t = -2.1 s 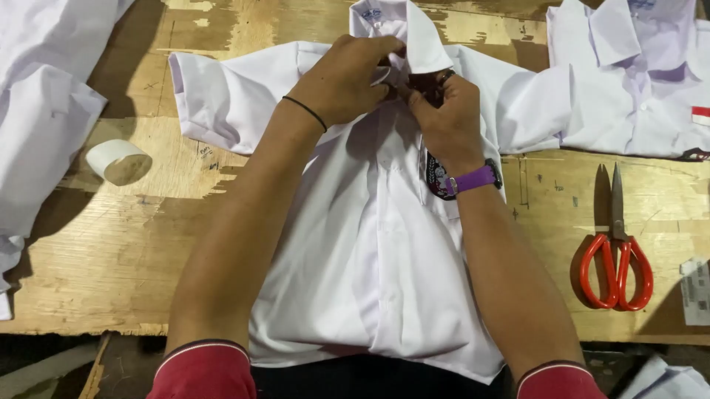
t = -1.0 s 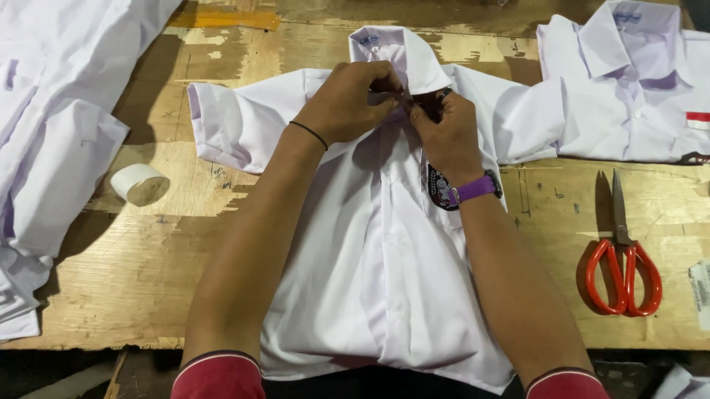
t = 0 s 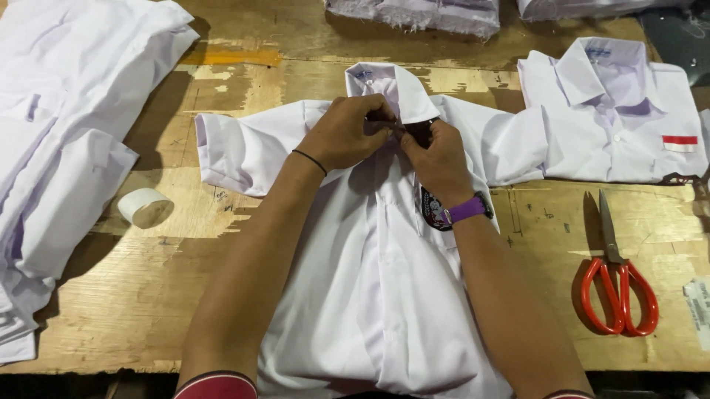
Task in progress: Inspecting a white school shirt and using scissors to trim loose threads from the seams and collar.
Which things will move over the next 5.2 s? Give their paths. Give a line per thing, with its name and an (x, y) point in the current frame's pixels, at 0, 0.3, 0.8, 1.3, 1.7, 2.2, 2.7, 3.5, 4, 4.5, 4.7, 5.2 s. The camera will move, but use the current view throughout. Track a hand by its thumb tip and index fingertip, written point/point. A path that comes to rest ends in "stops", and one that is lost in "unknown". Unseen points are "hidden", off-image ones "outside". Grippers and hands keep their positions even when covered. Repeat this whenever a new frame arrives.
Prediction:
left hand: (388, 132)/(393, 124) (390, 132)/(393, 123) (390, 125)/(392, 117) (388, 131)/(390, 121) (386, 129)/(392, 119) (389, 122)/(381, 109) (391, 125)/(392, 111) (391, 122)/(380, 107) (392, 124)/(393, 120) stops
right hand: (406, 130)/(415, 144) (407, 131)/(415, 145) (407, 125)/(421, 142) (406, 129)/(416, 147) (396, 120)/(402, 140) (396, 123)/(404, 140) (396, 122)/(405, 142) (403, 129)/(405, 135) (406, 119)/(409, 136) (410, 118)/(417, 144) (408, 113)/(416, 139) (407, 124)/(414, 110)

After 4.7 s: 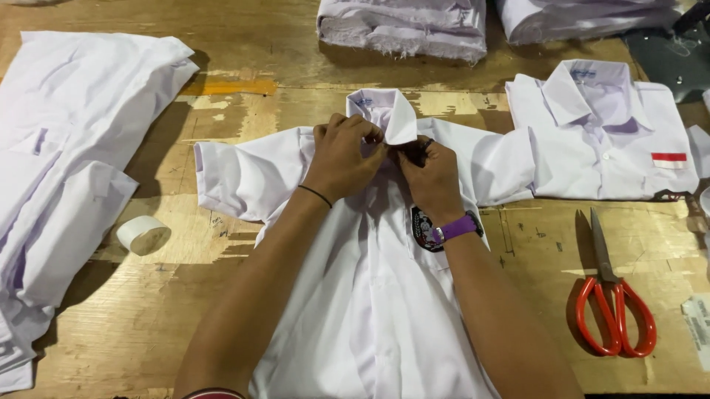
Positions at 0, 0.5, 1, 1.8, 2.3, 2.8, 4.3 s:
left hand: (382, 149)/(380, 145) (380, 149)/(383, 143) (379, 151)/(379, 147) (390, 139)/(395, 125) (387, 140)/(395, 126) (385, 143)/(396, 120) (382, 146)/(391, 143)
right hand: (396, 139)/(404, 164) (395, 149)/(402, 136) (385, 153)/(398, 130) (397, 149)/(403, 130) (392, 146)/(397, 134) stops

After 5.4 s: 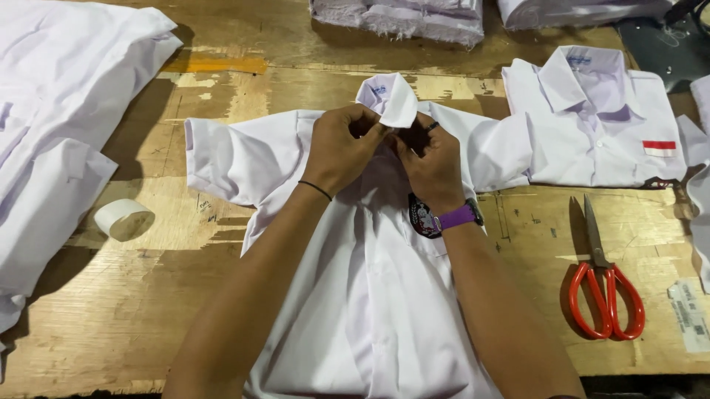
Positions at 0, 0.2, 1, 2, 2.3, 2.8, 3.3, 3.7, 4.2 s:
left hand: (379, 126)/(383, 126) (378, 125)/(384, 122) (383, 125)/(398, 126) (384, 129)/(383, 124) (379, 127)/(388, 125) (384, 122)/(390, 126) (390, 123)/(395, 129) (389, 122)/(395, 125) (381, 127)/(384, 129)
right hand: (394, 133)/(396, 115) (393, 133)/(396, 116) (390, 132)/(396, 119) (399, 131)/(398, 120) (401, 136)/(400, 124) (395, 131)/(399, 121) (393, 135)/(396, 123) (396, 133)/(402, 120) (395, 135)/(402, 131)

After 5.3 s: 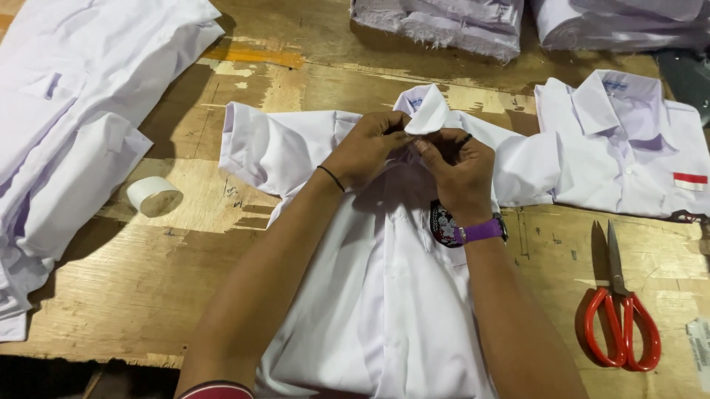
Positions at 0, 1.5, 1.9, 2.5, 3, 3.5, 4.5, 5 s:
left hand: (414, 140)/(419, 146) (392, 116)/(387, 134) (408, 131)/(406, 136) (389, 146)/(420, 116) (408, 153)/(400, 149) (392, 141)/(387, 142) (400, 153)/(404, 136) (390, 110)/(387, 120)
right hand: (421, 140)/(428, 138) (423, 143)/(422, 140) (409, 148)/(423, 144) (447, 152)/(430, 126) (422, 143)/(421, 127) (411, 155)/(419, 149) (417, 145)/(426, 137) (414, 143)/(437, 124)

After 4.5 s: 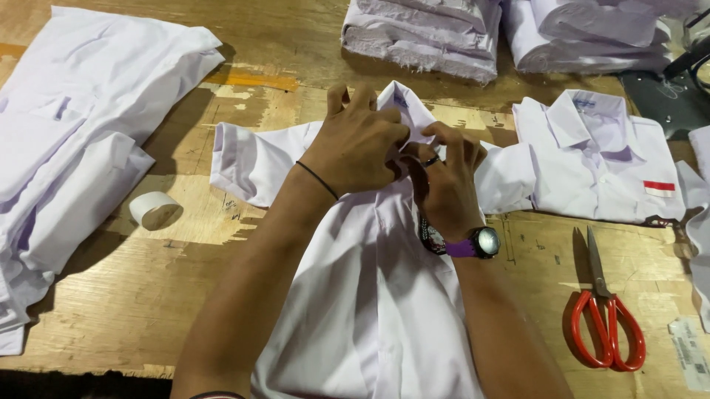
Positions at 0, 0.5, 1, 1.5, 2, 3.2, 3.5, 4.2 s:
left hand: (389, 166)/(393, 151) (379, 127)/(376, 136) (389, 120)/(384, 123) (380, 115)/(378, 122) (383, 112)/(358, 125) (375, 115)/(360, 126) (389, 159)/(392, 117) (402, 124)/(380, 146)
right hand: (405, 157)/(413, 151) (402, 156)/(423, 138) (379, 163)/(428, 154) (383, 174)/(401, 179) (388, 167)/(410, 177) (403, 156)/(412, 155) (407, 153)/(408, 129) (388, 162)/(391, 143)

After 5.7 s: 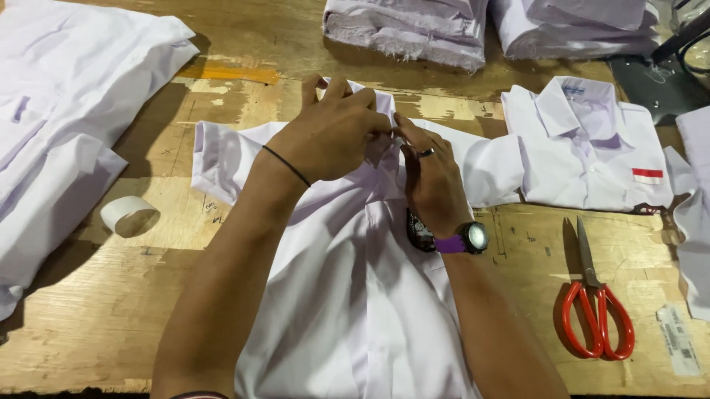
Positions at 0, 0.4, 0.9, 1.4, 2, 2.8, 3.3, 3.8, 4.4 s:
left hand: (365, 135)/(386, 142) (375, 158)/(380, 159) (374, 160)/(379, 158) (386, 133)/(385, 132) (385, 143)/(384, 137) (370, 112)/(364, 133) (327, 124)/(335, 122) (347, 121)/(358, 109) (356, 129)/(352, 89)
right hand: (406, 149)/(400, 120) (409, 150)/(396, 134) (395, 155)/(404, 142) (395, 146)/(412, 123) (396, 146)/(407, 130) (405, 149)/(397, 135) (420, 140)/(405, 137) (426, 85)/(431, 79) (398, 132)/(402, 117)

